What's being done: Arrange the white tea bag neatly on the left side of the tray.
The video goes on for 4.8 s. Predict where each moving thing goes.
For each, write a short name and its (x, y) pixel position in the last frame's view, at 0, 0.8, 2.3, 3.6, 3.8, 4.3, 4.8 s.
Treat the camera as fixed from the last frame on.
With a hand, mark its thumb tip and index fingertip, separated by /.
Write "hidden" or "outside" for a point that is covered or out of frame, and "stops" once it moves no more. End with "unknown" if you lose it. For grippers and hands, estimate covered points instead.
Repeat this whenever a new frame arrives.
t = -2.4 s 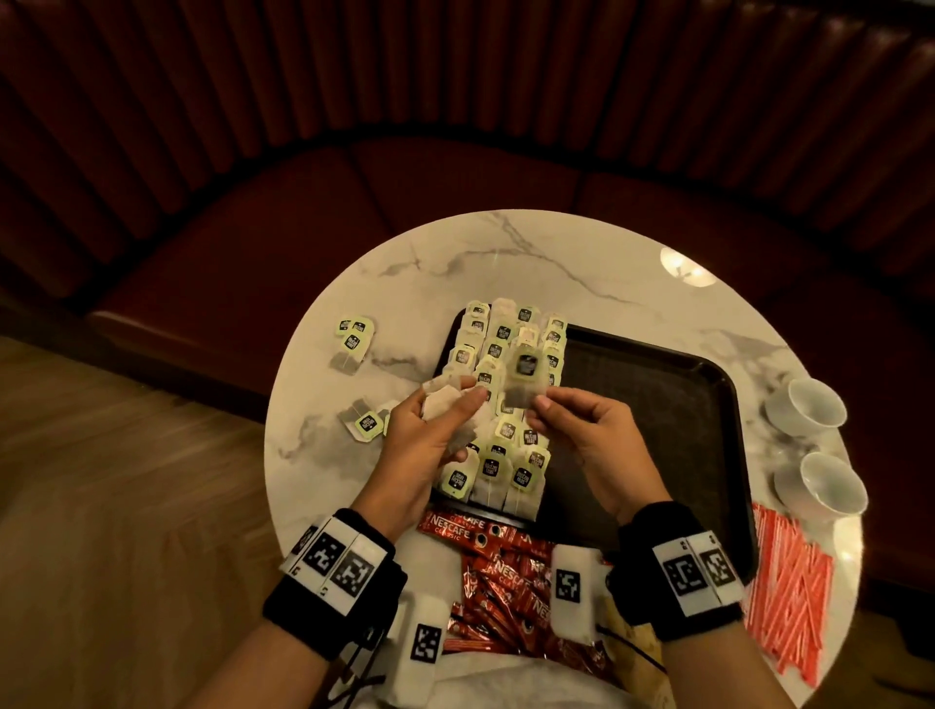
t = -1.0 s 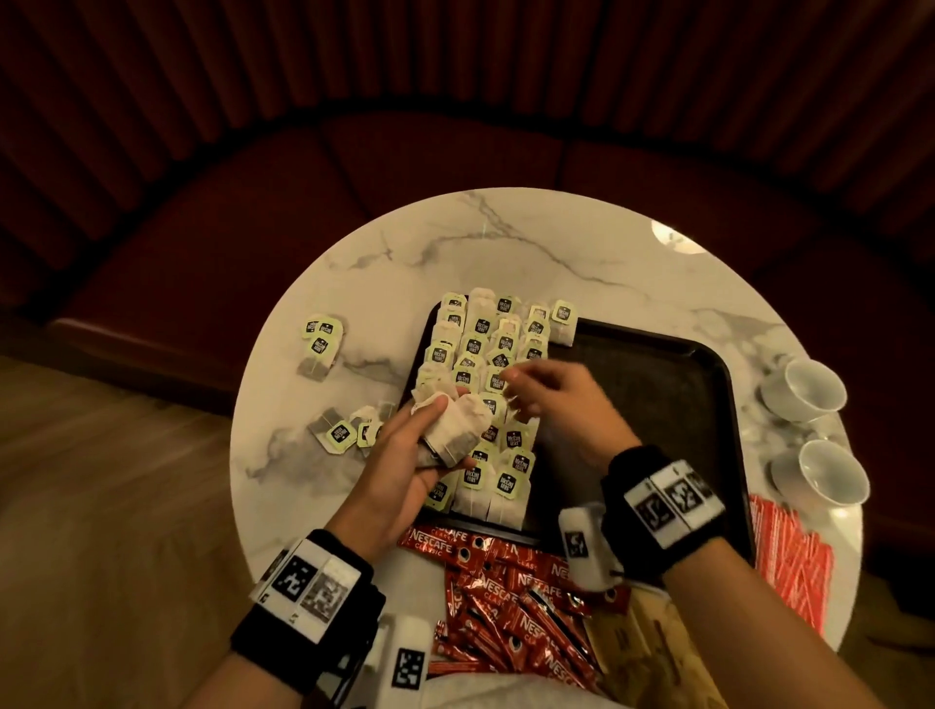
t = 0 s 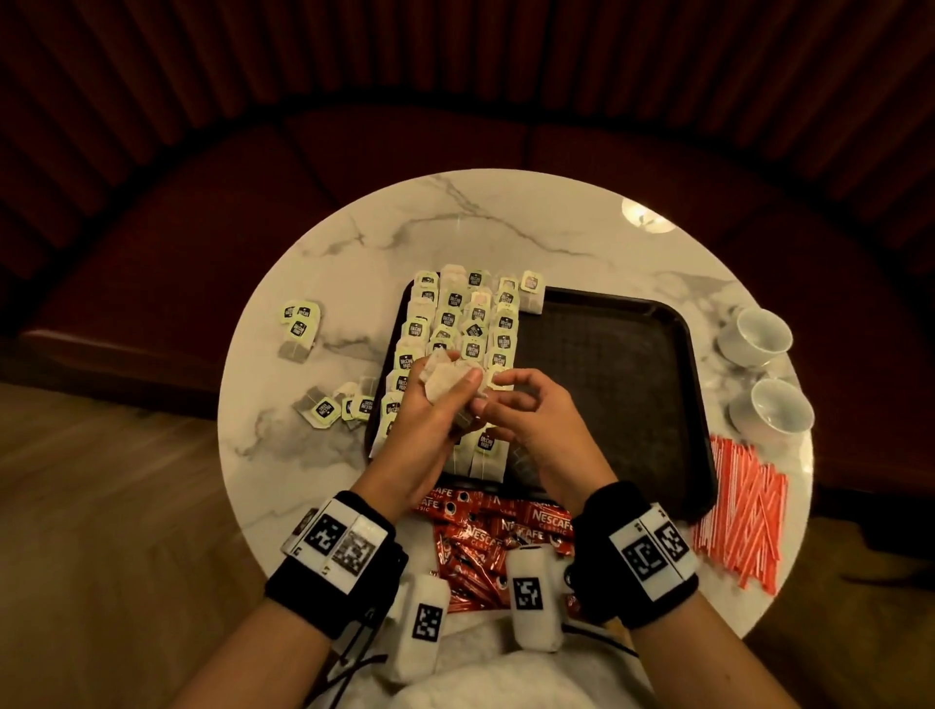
white tea bag with green tag: hidden (490, 350) (486, 350) (482, 377) (484, 377) (484, 373) (549, 305)
handful of white tea bags: (451, 384) (445, 365) (427, 365) (409, 363) (406, 362) (406, 360) (399, 365)
left hand: (475, 371)/(466, 351) (472, 367)/(473, 352) (466, 362)/(470, 349) (454, 358)/(454, 356) (450, 361)/(451, 359) (457, 362)/(452, 353) (433, 348)/(442, 346)
right hand: (473, 403)/(490, 381) (496, 384)/(500, 372) (509, 375)/(494, 369) (499, 399)/(486, 399) (500, 398)/(489, 396) (511, 388)/(499, 378) (559, 322)/(558, 318)

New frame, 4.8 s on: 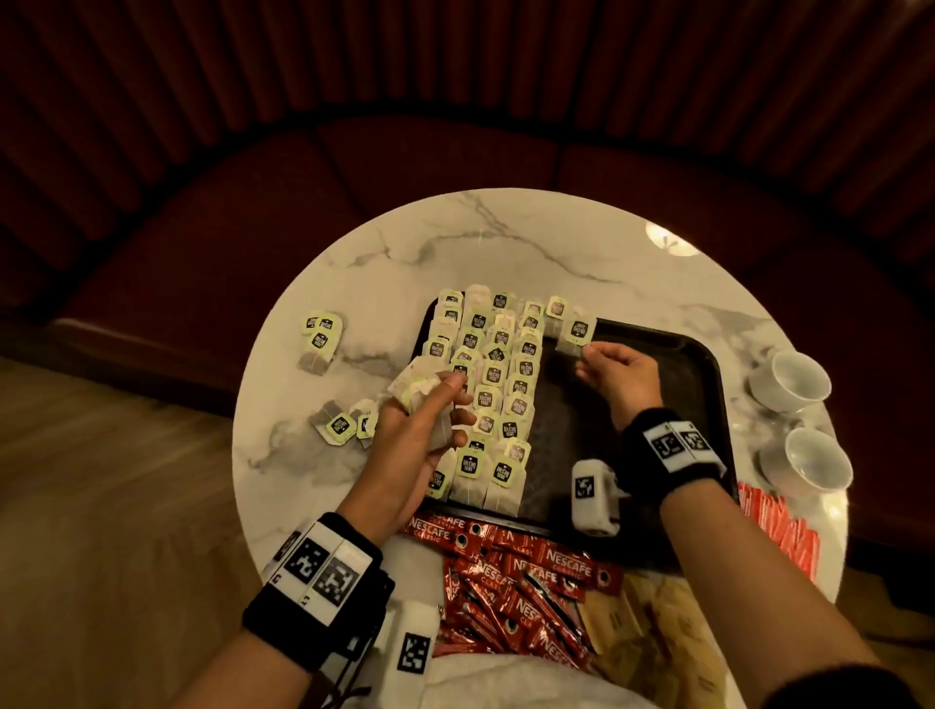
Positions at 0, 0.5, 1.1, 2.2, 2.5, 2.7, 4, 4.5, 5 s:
white tea bag with green tag: (576, 335) (556, 330) stops
white tea bag with green tag: hidden hidden hidden (492, 388) (495, 400) (494, 390) (591, 359) (605, 356) (562, 367)
handful of white tea bags: (421, 392) (421, 405) (456, 411) (437, 402) (446, 404) (440, 403) (432, 415) (436, 413) (435, 408)
left hand: (457, 378)/(466, 375) (443, 383)/(460, 387) (443, 370)/(486, 370) (481, 390)/(485, 387) (497, 402)/(494, 390) (485, 395)/(491, 393) (443, 391)/(441, 387) (450, 386)/(445, 380) (444, 384)/(448, 370)
right hand: (584, 352)/(584, 348) (564, 342)/(563, 343) (490, 423)/(486, 412) (517, 417)/(512, 401) (509, 422)/(507, 406) (513, 421)/(510, 407) (609, 368)/(601, 353) (622, 361)/(617, 347) (576, 376)/(571, 366)

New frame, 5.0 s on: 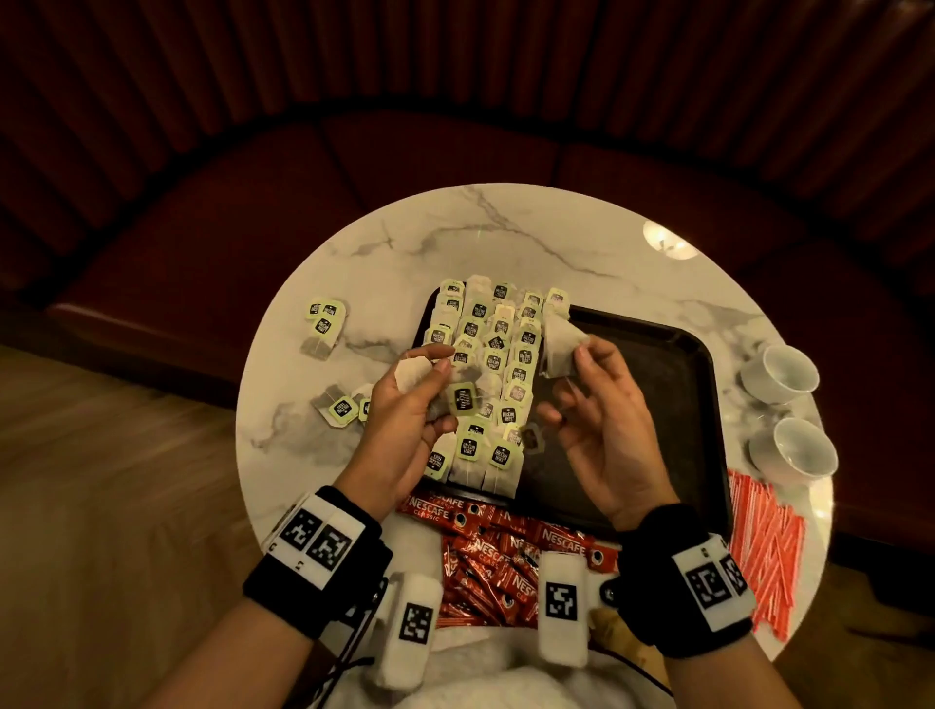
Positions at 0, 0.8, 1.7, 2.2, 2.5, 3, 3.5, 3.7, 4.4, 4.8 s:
white tea bag with green tag: (562, 346) (501, 358) (502, 374) (491, 358) (502, 377) (505, 401) (504, 387) (504, 386) (516, 392) (512, 394)
handful of white tea bags: (438, 387) (453, 383) (450, 385) (446, 382) (450, 403) (462, 416) (460, 415) (455, 411) (442, 390) (451, 400)
left hand: (448, 365)/(452, 351) (505, 371)/(507, 368) (490, 361)/(498, 390) (490, 369)/(496, 375) (501, 390)/(495, 402) (510, 402)/(508, 400) (486, 367)/(500, 388) (496, 357)/(507, 381) (493, 371)/(486, 372) (504, 381)/(492, 378)
right hand: (576, 355)/(571, 346) (527, 374)/(510, 371) (499, 398)/(481, 435) (492, 448)/(483, 441) (530, 417)/(518, 390) (524, 381)/(524, 360) (516, 401)/(512, 376) (511, 403)/(503, 379) (543, 390)/(535, 353) (533, 394)/(527, 354)

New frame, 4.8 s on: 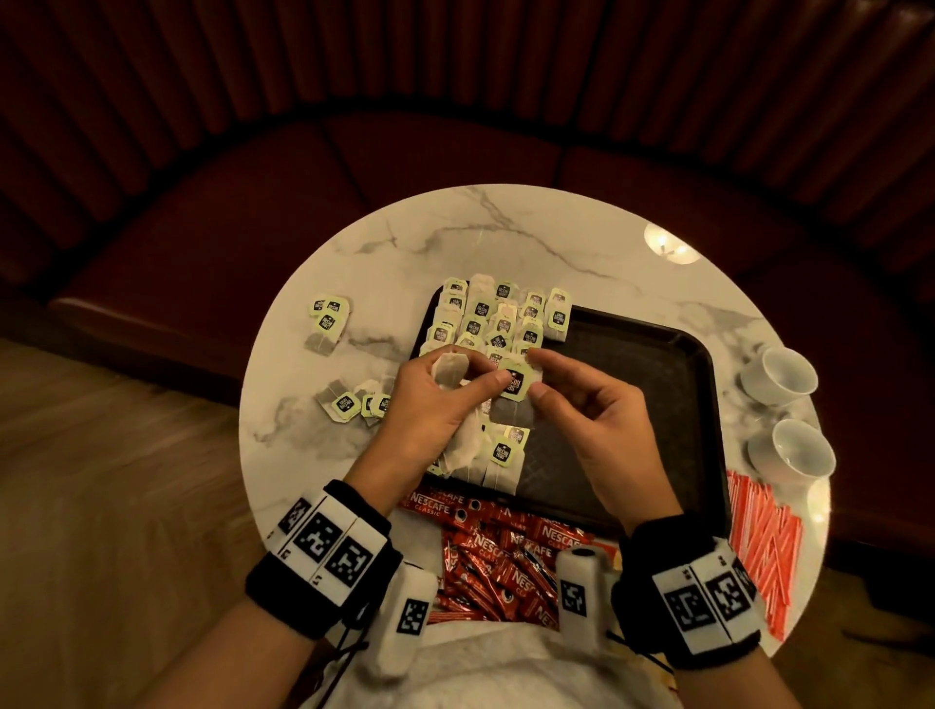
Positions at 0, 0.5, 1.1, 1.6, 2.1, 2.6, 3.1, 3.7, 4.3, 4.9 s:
white tea bag with green tag: (514, 389) (519, 396) (522, 391) (511, 386) (517, 375) (552, 358) (556, 346) (551, 340) stops
white tea bag with green tag: hidden hidden hidden hidden hidden hidden hidden (466, 404) (502, 381) (502, 372)
handful of white tea bags: (454, 395) (447, 393) (452, 394) (455, 394) (456, 385) (447, 381) (429, 408) (425, 383) hidden hidden
left hand: (507, 377)/(495, 374) (500, 379)/(494, 376) (500, 374)/(490, 372) (501, 364)/(491, 367) (506, 362)/(494, 351) (479, 358)/(487, 366) (439, 365)/(459, 380) (453, 376)/(463, 367) (485, 384)/(487, 381) (482, 378)/(485, 373)
right hand: (535, 389)/(530, 350) (542, 386)/(526, 349) (545, 382)/(531, 350) (533, 383)/(527, 347) (520, 399)/(539, 335) (561, 379)/(556, 364) (559, 356)/(562, 353) (553, 337)/(552, 333) (523, 365)/(518, 359) (522, 371)/(517, 376)

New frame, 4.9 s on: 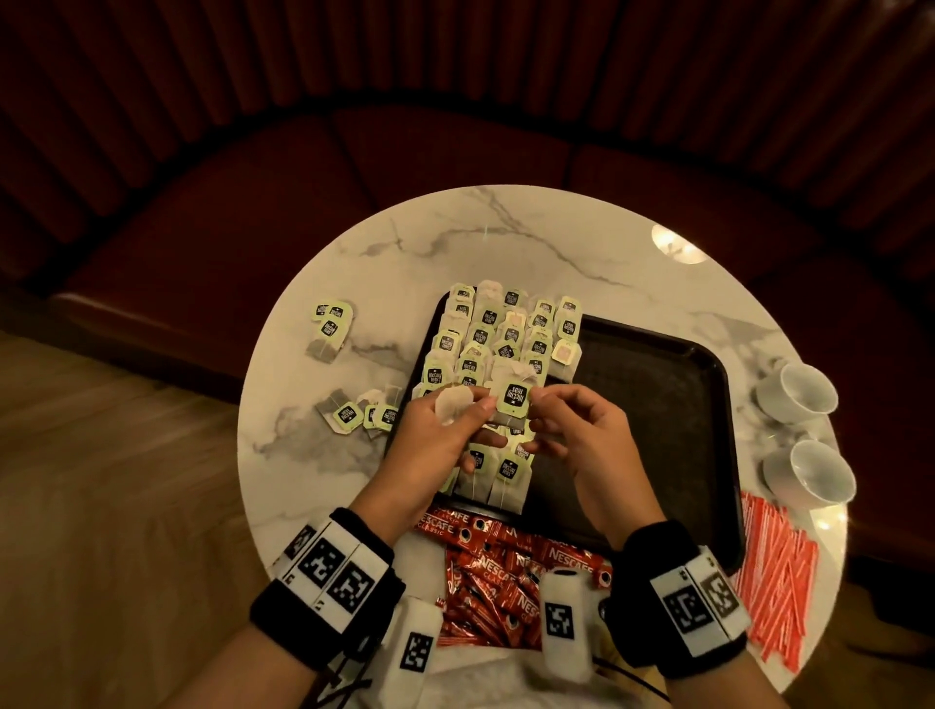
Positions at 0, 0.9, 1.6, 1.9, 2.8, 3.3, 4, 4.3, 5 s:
white tea bag with green tag: (513, 392) (522, 403) (507, 421) (511, 430) (511, 400) (519, 394) (564, 388) (567, 392) (556, 391)
white tea bag with green tag: (453, 405) (465, 406) (460, 397) (466, 399) (449, 390) (450, 389) (441, 390) (438, 395) (440, 407)
left hand: (492, 398)/(495, 392) (499, 405)/(505, 400) (503, 391)/(506, 391) (511, 395)/(512, 392) (487, 372)/(486, 378) (502, 371)/(500, 371) (474, 369)/(479, 366) (466, 373)/(477, 378) (453, 368)/(485, 387)
right hand: (534, 391)/(528, 395) (546, 384)/(534, 373) (523, 406)/(519, 389) (521, 406)/(516, 387) (520, 431)/(526, 403) (537, 420)/(529, 394) (577, 410)/(571, 399) (576, 408)/(574, 407) (570, 395)/(573, 395)

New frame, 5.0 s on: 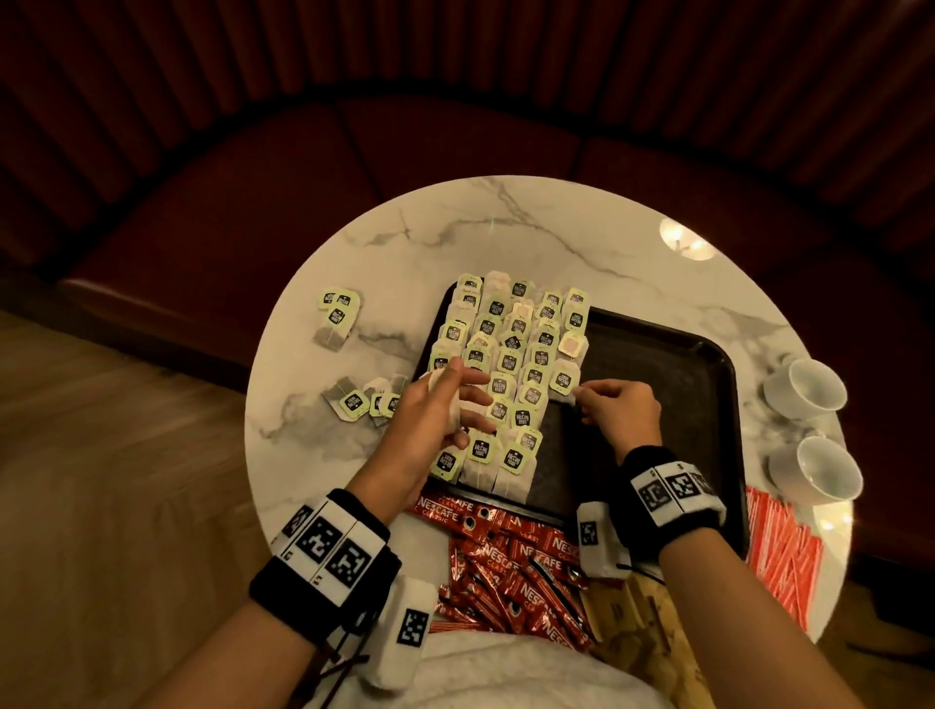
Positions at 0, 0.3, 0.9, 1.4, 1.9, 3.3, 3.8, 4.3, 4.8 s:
white tea bag with green tag: (447, 395) (479, 401) (495, 397) (523, 380) (569, 407) hidden (552, 406) stops
small pile of green-tagged tea bags: (361, 401) (361, 401) (361, 401) (361, 401) (361, 401) (369, 407) (348, 448) (346, 443) (348, 452)
small stack of green-tagged tea bags: (336, 317) (336, 317) (336, 317) (336, 317) (336, 317) (336, 317) (336, 317) (331, 311) (351, 339)
left hand: (460, 356)/(492, 376) (470, 343)/(521, 340) (523, 381)/(505, 374) (498, 369)/(503, 356) (446, 366)/(459, 357) (385, 413)/(361, 389) (360, 448)/(335, 410) (363, 454)/(337, 423) (358, 454)/(353, 446)
right hand: (576, 387)/(579, 387) (520, 397)/(492, 405) (504, 404)/(510, 385) (543, 396)/(534, 375) (581, 422)/(575, 415) (479, 368)/(469, 361) (373, 379)/(368, 352) (321, 312)/(345, 265) (349, 339)/(361, 330)

